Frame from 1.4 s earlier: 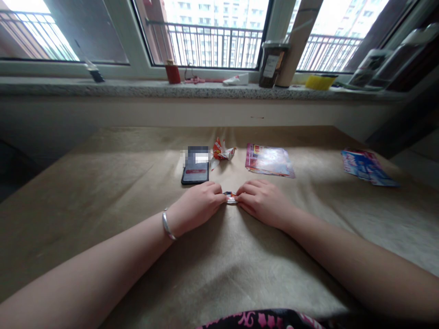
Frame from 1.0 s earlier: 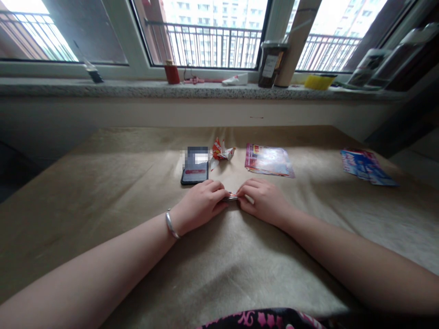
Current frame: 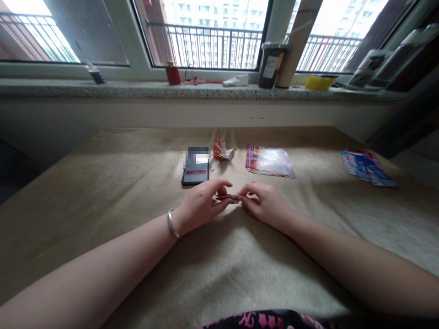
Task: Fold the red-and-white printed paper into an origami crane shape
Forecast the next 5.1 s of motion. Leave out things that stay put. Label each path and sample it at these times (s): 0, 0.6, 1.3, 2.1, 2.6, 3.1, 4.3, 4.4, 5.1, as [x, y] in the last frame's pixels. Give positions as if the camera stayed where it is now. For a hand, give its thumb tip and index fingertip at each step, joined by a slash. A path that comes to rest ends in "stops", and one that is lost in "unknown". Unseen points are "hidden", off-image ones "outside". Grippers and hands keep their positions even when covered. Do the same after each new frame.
left hand: [231, 200]/[231, 188] [230, 198]/[233, 198] [234, 202]/[235, 205] [230, 201]/[239, 193] [235, 206]/[235, 197] [235, 205]/[231, 204] [236, 207]/[233, 208] [236, 206]/[233, 208] [239, 207]/[230, 212]
right hand: [240, 198]/[239, 200] [236, 199]/[238, 202] [236, 201]/[239, 205] [235, 206]/[238, 210] [236, 202]/[231, 197] [239, 199]/[238, 196] [242, 205]/[240, 204] [244, 206]/[241, 204] [244, 207]/[239, 207]

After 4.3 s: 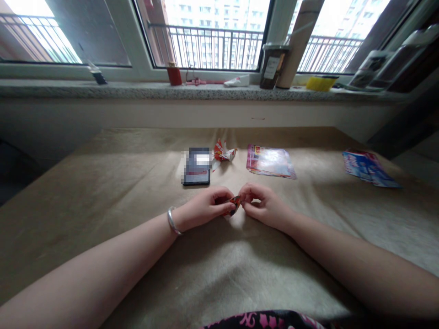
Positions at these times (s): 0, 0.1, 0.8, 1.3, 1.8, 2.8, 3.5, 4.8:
small folded red-and-white printed paper: [235, 203] [235, 202] [233, 204] [233, 201] [231, 200] [229, 193] [231, 194] [233, 200]
left hand: [237, 208]/[234, 209] [237, 206]/[234, 209] [239, 207]/[231, 212] [238, 208]/[233, 210] [239, 205]/[233, 209] [236, 199]/[233, 201] [237, 200]/[234, 198] [236, 198]/[231, 200]

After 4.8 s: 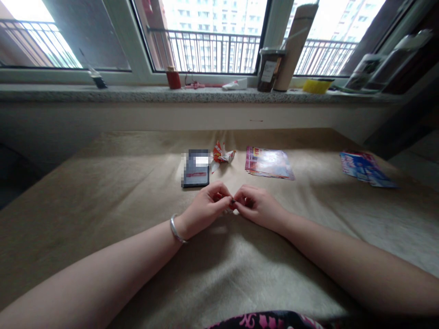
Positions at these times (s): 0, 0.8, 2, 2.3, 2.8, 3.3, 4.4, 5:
small folded red-and-white printed paper: [232, 202] [232, 198] [231, 200] [231, 200] [231, 202] [231, 204] [229, 199] [225, 195]

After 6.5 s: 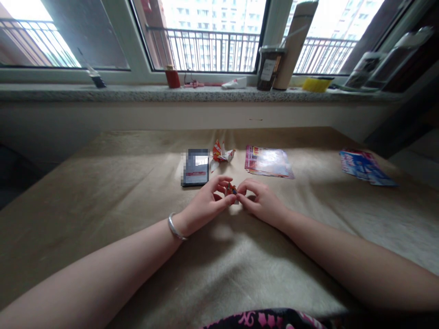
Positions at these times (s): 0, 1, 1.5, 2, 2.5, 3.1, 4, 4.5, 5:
small folded red-and-white printed paper: [233, 192] [233, 196] [234, 195] [235, 194] [234, 194] [235, 196] [235, 199] stops
left hand: [238, 197]/[234, 184] [230, 197]/[234, 198] [233, 196]/[229, 191] [236, 195]/[236, 191] [236, 195]/[236, 190] [238, 198]/[231, 200] [238, 199]/[234, 201] stops

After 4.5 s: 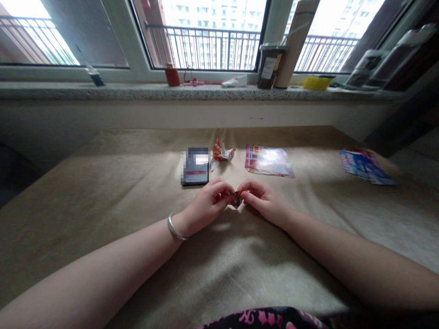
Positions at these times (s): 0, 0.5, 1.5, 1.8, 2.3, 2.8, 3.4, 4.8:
left hand: [235, 196]/[236, 201] [235, 197]/[236, 200] [240, 202]/[238, 198] [237, 199]/[235, 198] [234, 193]/[233, 196] [228, 191]/[228, 194] [230, 194]/[228, 199] [236, 197]/[234, 200]
right hand: [239, 194]/[240, 198] [237, 197]/[237, 196] [242, 196]/[242, 195] [240, 198]/[239, 197] [239, 193]/[239, 195] [245, 190]/[248, 191] [238, 192]/[239, 194] [237, 196]/[238, 201]

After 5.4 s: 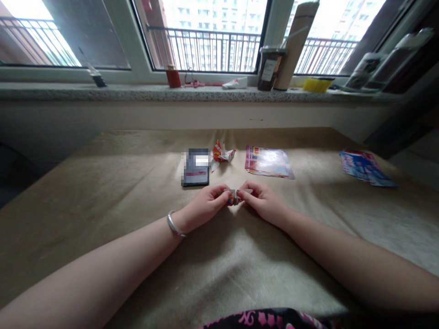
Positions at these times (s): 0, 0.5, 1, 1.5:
right hand: [237, 194]/[239, 200] [243, 184]/[246, 191] [237, 194]/[239, 197] [237, 194]/[240, 197]

